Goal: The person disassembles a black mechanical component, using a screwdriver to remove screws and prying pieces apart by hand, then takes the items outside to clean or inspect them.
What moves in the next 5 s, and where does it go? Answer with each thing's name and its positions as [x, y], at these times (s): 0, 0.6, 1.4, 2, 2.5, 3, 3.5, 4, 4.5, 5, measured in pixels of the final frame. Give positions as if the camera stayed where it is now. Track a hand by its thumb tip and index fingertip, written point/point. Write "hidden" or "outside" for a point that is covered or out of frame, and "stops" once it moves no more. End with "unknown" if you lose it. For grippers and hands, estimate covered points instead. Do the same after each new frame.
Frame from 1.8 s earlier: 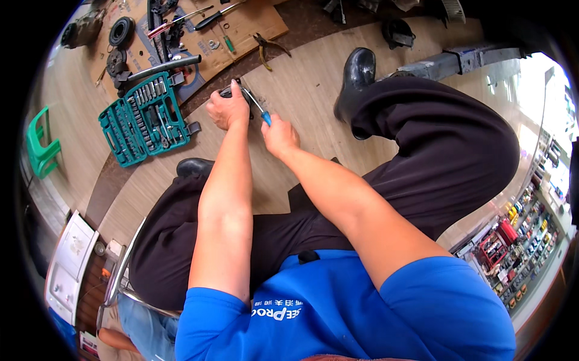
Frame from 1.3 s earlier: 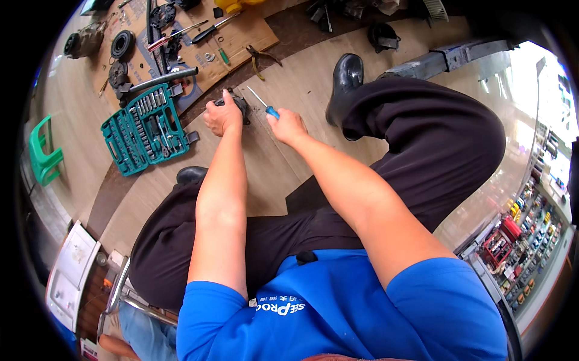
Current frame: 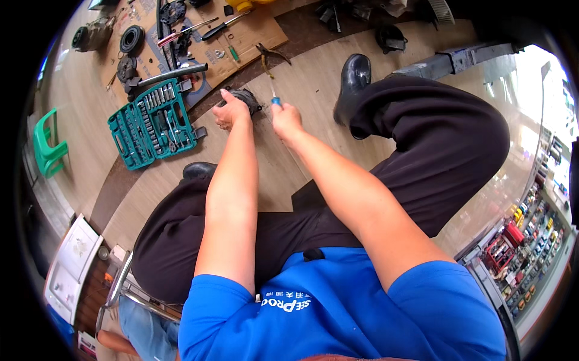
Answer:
black round mechanical housing: [242, 103] [242, 105] [248, 102] [256, 103] [256, 104] [258, 103] [257, 102] [256, 103] [260, 101] [261, 102]
left hand: [224, 91]/[218, 110] [219, 97]/[215, 109] [240, 91]/[223, 102] [250, 92]/[235, 102] [252, 90]/[235, 101] [252, 91]/[237, 102] [259, 90]/[240, 98] [252, 91]/[239, 102] [261, 91]/[245, 94] [262, 92]/[249, 92]
right hand: [271, 106]/[273, 113] [270, 105]/[274, 106] [270, 103]/[284, 113] [279, 98]/[289, 107] [281, 112]/[283, 112] [282, 99]/[290, 109] [282, 98]/[287, 104] [277, 110]/[277, 107] [284, 86]/[289, 84] [288, 85]/[290, 85]

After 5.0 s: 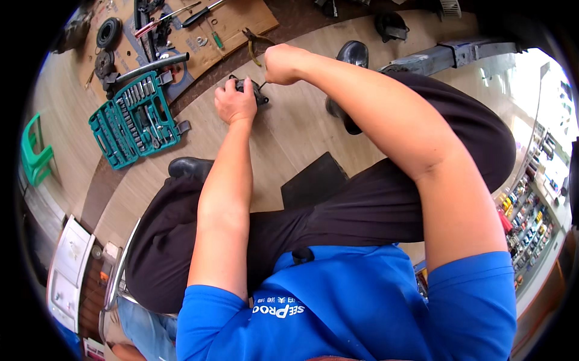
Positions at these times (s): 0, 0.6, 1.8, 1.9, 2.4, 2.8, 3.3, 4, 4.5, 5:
blue-handled screwdriver: [265, 82] hidden [268, 83] [268, 84] [270, 85] [270, 76] [270, 65] [264, 74] hidden hidden
left hand: [249, 80]/[234, 81] [248, 81]/[234, 81] [240, 79]/[226, 85] [240, 79]/[226, 85] [251, 82]/[231, 79] [248, 83]/[231, 83] [247, 83]/[231, 95] [243, 85]/[238, 92] [248, 83]/[241, 92] [252, 79]/[242, 86]
right hand: [277, 75]/[279, 74] [269, 94]/[268, 95] [273, 78]/[279, 83] [272, 79]/[280, 83] [278, 92]/[281, 98] [265, 96]/[270, 96] [274, 74]/[280, 75] [267, 70]/[276, 69] [257, 85]/[267, 85] [269, 87]/[276, 89]

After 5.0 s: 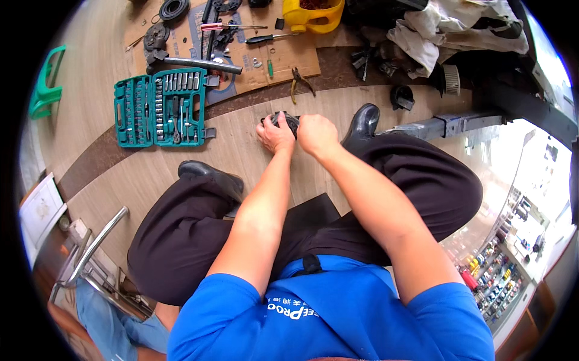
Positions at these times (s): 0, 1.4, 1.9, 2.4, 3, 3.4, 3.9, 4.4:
black round mechanical housing: [283, 125] [283, 126] [284, 125] [290, 127] stops
blue-handled screwdriver: hidden [307, 124] [304, 130] [324, 108] [312, 125] [305, 123] [303, 121] [303, 129]
left hand: [281, 113]/[269, 116] [280, 114]/[271, 115] [280, 112]/[269, 115] [289, 119]/[267, 117] [307, 144]/[278, 122] [309, 139]/[278, 124] [308, 135]/[282, 127] [308, 136]/[282, 128]
right hand: [302, 125]/[306, 128] [312, 130]/[315, 131] [307, 135]/[311, 141] [329, 116]/[333, 114] [319, 135]/[323, 133] [319, 132]/[317, 131] [314, 129]/[316, 128] [308, 136]/[313, 137]

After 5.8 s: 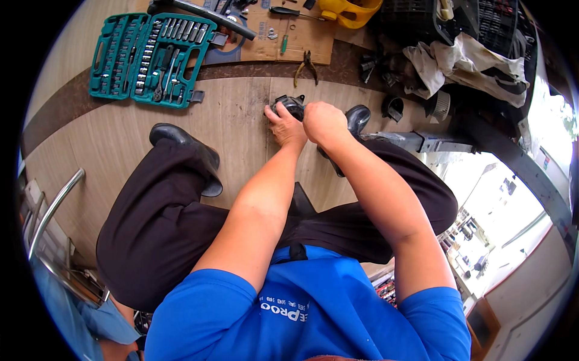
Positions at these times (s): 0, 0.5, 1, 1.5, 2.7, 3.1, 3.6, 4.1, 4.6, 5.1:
black round mechanical housing: [289, 108] [291, 109] [291, 109] [294, 108] [272, 94] [273, 98] [255, 98] [260, 99] [178, 132] [207, 103]
blue-handled screwdriver: hidden [310, 115] [319, 107] [318, 112] hidden [508, 210] [493, 209] [479, 151] [347, 93] [347, 75]
left hand: [301, 115]/[277, 102] [305, 116]/[281, 102] [309, 122]/[277, 105] [312, 120]/[280, 100] [279, 102]/[260, 73] [285, 97]/[265, 82] [262, 89]/[251, 85] [252, 86]/[260, 83] [153, 140]/[165, 93] [229, 102]/[180, 77]
right hand: [310, 120]/[313, 119] [310, 120]/[315, 121] [316, 116]/[315, 122] [321, 121]/[325, 119] [516, 183]/[496, 173] [508, 195]/[499, 175] [489, 190]/[481, 166] [463, 134]/[459, 110] [335, 99]/[338, 93] [292, 71]/[309, 65]

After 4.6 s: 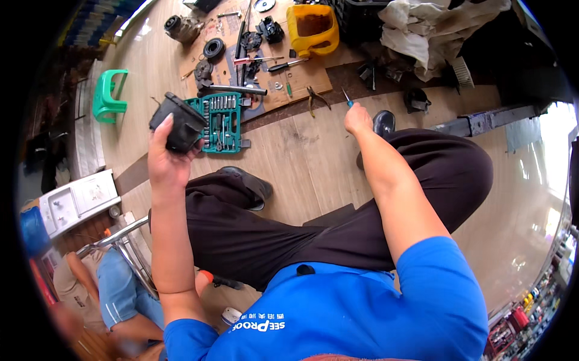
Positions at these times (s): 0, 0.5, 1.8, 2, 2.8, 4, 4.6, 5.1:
black round mechanical housing: [179, 124] [203, 121] [226, 98] [232, 93] [229, 89] [202, 88] [199, 91] [200, 93]
blue-handled screwdriver: [350, 103] [346, 89] stops
yellow-handled pliers: [315, 98] [313, 96] [260, 92] [254, 83] [253, 81] [241, 76] [232, 76] [234, 77]
left hand: [167, 121]/[176, 113] [203, 115]/[194, 115] [230, 86]/[208, 98] [234, 84]/[211, 95] [237, 81]/[209, 95] [176, 88]/[203, 74] [169, 99]/[200, 75] [171, 96]/[207, 79]
right hand: [352, 114]/[356, 110] [311, 107]/[323, 98] [280, 98]/[282, 80] [275, 90]/[274, 77] [267, 88]/[273, 75] [260, 79]/[260, 64] [249, 74]/[246, 57] [254, 77]/[256, 71]

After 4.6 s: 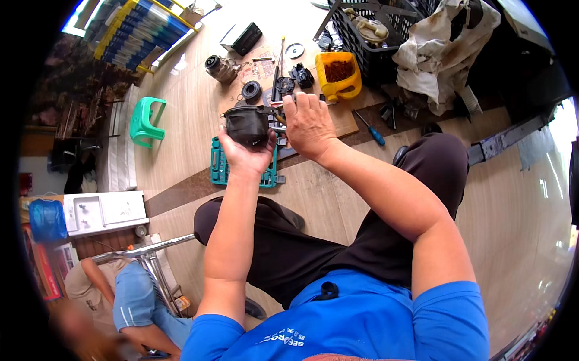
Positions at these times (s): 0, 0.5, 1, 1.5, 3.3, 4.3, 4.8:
black round mechanical housing: [247, 125] [249, 127] [250, 131] [242, 128] [272, 127] [274, 132] [266, 130]
yellow-handled pliers: [280, 115] [283, 116] [288, 122] [291, 119] [295, 107] [299, 110] [295, 116]
left hand: [220, 129]/[249, 112] [224, 127]/[256, 116] [233, 122]/[255, 121] [217, 135]/[249, 121] [284, 144]/[250, 115] [278, 127]/[260, 123] [285, 139]/[240, 126]
right hand: [292, 114]/[289, 100] [296, 117]/[297, 112] [299, 134]/[300, 112] [297, 132]/[302, 111] [290, 109]/[287, 120] [295, 120]/[290, 120] [303, 131]/[312, 112]

